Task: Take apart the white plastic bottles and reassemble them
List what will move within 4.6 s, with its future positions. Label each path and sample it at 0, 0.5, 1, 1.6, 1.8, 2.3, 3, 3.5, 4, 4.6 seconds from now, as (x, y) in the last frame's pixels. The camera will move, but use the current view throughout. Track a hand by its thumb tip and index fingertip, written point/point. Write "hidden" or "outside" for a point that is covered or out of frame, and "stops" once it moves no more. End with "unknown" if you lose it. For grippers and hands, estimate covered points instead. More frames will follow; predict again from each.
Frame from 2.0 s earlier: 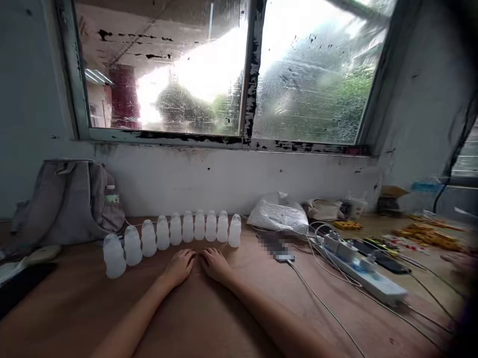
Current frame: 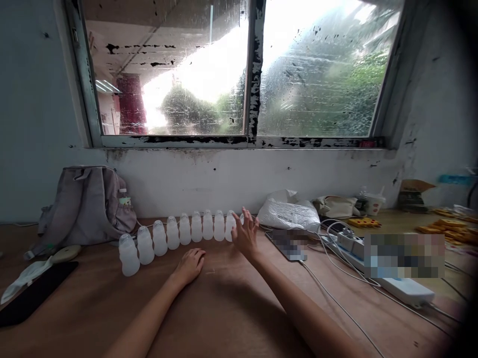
white plastic bottle body: (240, 228) (242, 234) (218, 260) (215, 258) (215, 259) (207, 245) (203, 244) (198, 244) (212, 253) (212, 251)
clear dome bottle cap: (244, 222) (243, 224) (223, 234) (224, 236) (224, 235) (249, 233) (246, 234) hidden hidden (239, 255)
white screw ring: hidden hidden (222, 242) (222, 244) (222, 244) (211, 234) (206, 234) (198, 233) (212, 236) (216, 227)
clear silicone teat: hidden hidden hidden hidden hidden (213, 229) (207, 228) (197, 226) (206, 223) (217, 219)
left hand: (204, 258)/(207, 253) (204, 258)/(207, 253) (218, 245)/(228, 257) (213, 245)/(226, 261) (213, 244)/(227, 261) (210, 251)/(207, 239) (209, 250)/(201, 243) (205, 247)/(200, 244) (218, 257)/(213, 246) (212, 243)/(225, 246)
right hand: (236, 228)/(233, 214) (239, 226)/(243, 218) (220, 227)/(221, 230) (224, 226)/(225, 229) (227, 225)/(226, 228) (244, 234)/(250, 225) (243, 240)/(245, 227) (231, 252)/(230, 246) (208, 235)/(206, 229) (223, 229)/(217, 226)

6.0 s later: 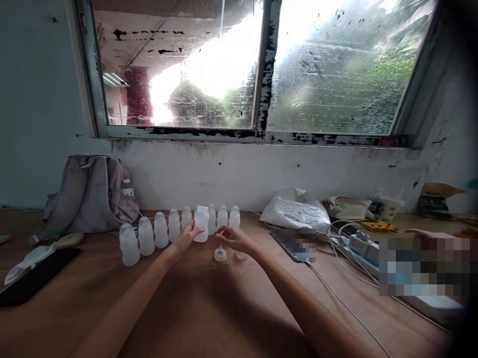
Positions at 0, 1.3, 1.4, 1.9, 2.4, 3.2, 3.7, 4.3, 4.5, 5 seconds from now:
white plastic bottle body: (201, 225) (250, 229) stops
white screw ring: (220, 255) (218, 261) (216, 259) (208, 250) (206, 253) (178, 255) (177, 252) hidden hidden hidden
white screw ring: (235, 215) (235, 215) (235, 215) (235, 215) (235, 215) (235, 215) (235, 215) (235, 215) (235, 215) (228, 223)
clear silicone teat: (220, 248) (218, 255) (217, 253) (209, 249) stops
left hand: (204, 227)/(206, 222) (222, 266)/(219, 257) (221, 265)/(217, 255) (208, 254)/(210, 246) (208, 259)/(210, 249) (181, 257)/(180, 245) (178, 256)/(179, 251) (176, 256)/(179, 250) (177, 256)/(179, 250) (187, 259)/(193, 251)
right hand: (217, 238)/(217, 237) (247, 233)/(254, 224) (252, 226)/(259, 220) (210, 247)/(212, 243) (209, 252)/(209, 252) (210, 253)/(207, 244) (213, 250)/(209, 247) (221, 243)/(216, 240) (227, 240)/(221, 237) (233, 215)/(235, 207)

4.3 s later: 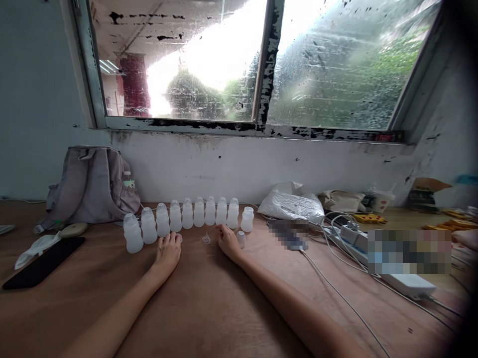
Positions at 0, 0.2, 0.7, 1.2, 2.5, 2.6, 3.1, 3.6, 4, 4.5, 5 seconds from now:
white plastic bottle body: (232, 216) (232, 216) (232, 216) (212, 240) (201, 256) (202, 256) (197, 260) (196, 249) (202, 251) stops
clear dome bottle cap: (234, 202) (234, 202) (234, 202) (219, 215) (217, 233) (219, 232) (234, 213) (235, 237) stops
white screw ring: (234, 207) (234, 207) (227, 214) (217, 224) (214, 239) (216, 239) (214, 242) (206, 233) (207, 233) (206, 234) (210, 231)
clear silicone teat: hidden hidden hidden hidden hidden hidden (221, 235) (209, 228) (210, 227) stops
left hand: (179, 244)/(181, 239) (179, 244)/(181, 238) (189, 246)/(194, 239) (202, 249)/(200, 234) (200, 241)/(216, 254) (200, 241)/(217, 253) (195, 243)/(214, 258) (193, 239)/(210, 244) (212, 256)/(208, 251) (195, 246)/(210, 256) (198, 247)/(212, 255)
right hand: (221, 233)/(216, 229) (226, 229)/(221, 227) (233, 206)/(235, 199) (217, 215)/(217, 211) (211, 222)/(220, 234) (214, 220)/(224, 231) (233, 208)/(233, 214) (233, 240)/(231, 234) (207, 224)/(203, 224) (206, 228)/(199, 227) (216, 217)/(217, 225)

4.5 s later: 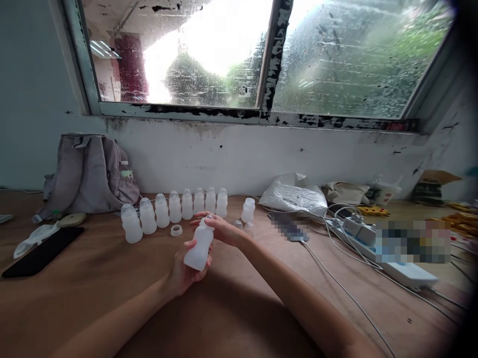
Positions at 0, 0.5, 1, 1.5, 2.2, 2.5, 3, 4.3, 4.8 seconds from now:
white plastic bottle body: (199, 249) (200, 246) (199, 238) (204, 240) (235, 203) (237, 208) stops
white screw ring: (206, 226) (210, 223) (219, 224) (223, 242) (223, 242) (223, 242) (223, 242) (198, 249) (199, 248)
clear silicone teat: (211, 217) (213, 216) (220, 218) (223, 238) (223, 238) (223, 238) (223, 238) (198, 247) (200, 246)
left hand: (195, 238)/(210, 248) (197, 239)/(212, 247) (199, 235)/(209, 243) (208, 243)/(208, 238) (201, 240)/(197, 233) (200, 242)/(197, 233) (200, 243)/(198, 234) (201, 253)/(203, 243) (202, 253)/(204, 242)
right hand: (206, 220)/(199, 219) (217, 209)/(218, 217) (220, 215)/(220, 218) (213, 224)/(213, 221) (240, 198)/(238, 196) (240, 202)/(238, 201) (235, 206)/(233, 206) (201, 251)/(199, 248) (202, 249)/(202, 246)

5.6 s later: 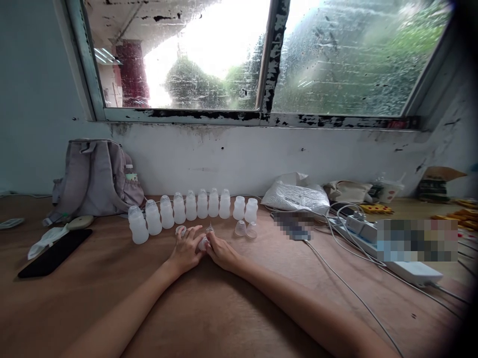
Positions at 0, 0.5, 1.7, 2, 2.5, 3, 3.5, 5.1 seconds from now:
white screw ring: (203, 245) (204, 245) (195, 236) (191, 232) stops
clear silicone teat: (204, 244) (207, 243) (220, 231) stops
left hand: (204, 248)/(207, 237) (207, 249)/(208, 239) (195, 239)/(195, 228) (188, 235)/(190, 228) (193, 239)/(193, 227) (192, 238)/(193, 227) (192, 238)/(191, 224) unknown
right hand: (208, 244)/(206, 243) (211, 246)/(206, 240) (223, 232)/(221, 228) (224, 232)/(219, 226) (230, 229)/(231, 220) (231, 229)/(231, 221) (225, 199)/(223, 187) unknown

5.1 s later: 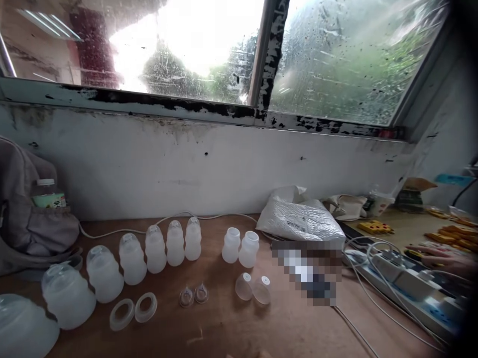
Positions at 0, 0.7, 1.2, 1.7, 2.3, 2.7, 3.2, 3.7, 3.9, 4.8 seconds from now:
white plastic bottle body: hidden hidden hidden (167, 312) (190, 334) outside (177, 357) outside outside outside
clear dome bottle cap: hidden hidden (237, 287) (230, 284) (245, 333) (245, 333) hidden hidden hidden hidden
white screw ring with teat: hidden hidden hidden (180, 297) (198, 285) (196, 301) (187, 309) (186, 316) (186, 319) (187, 321)

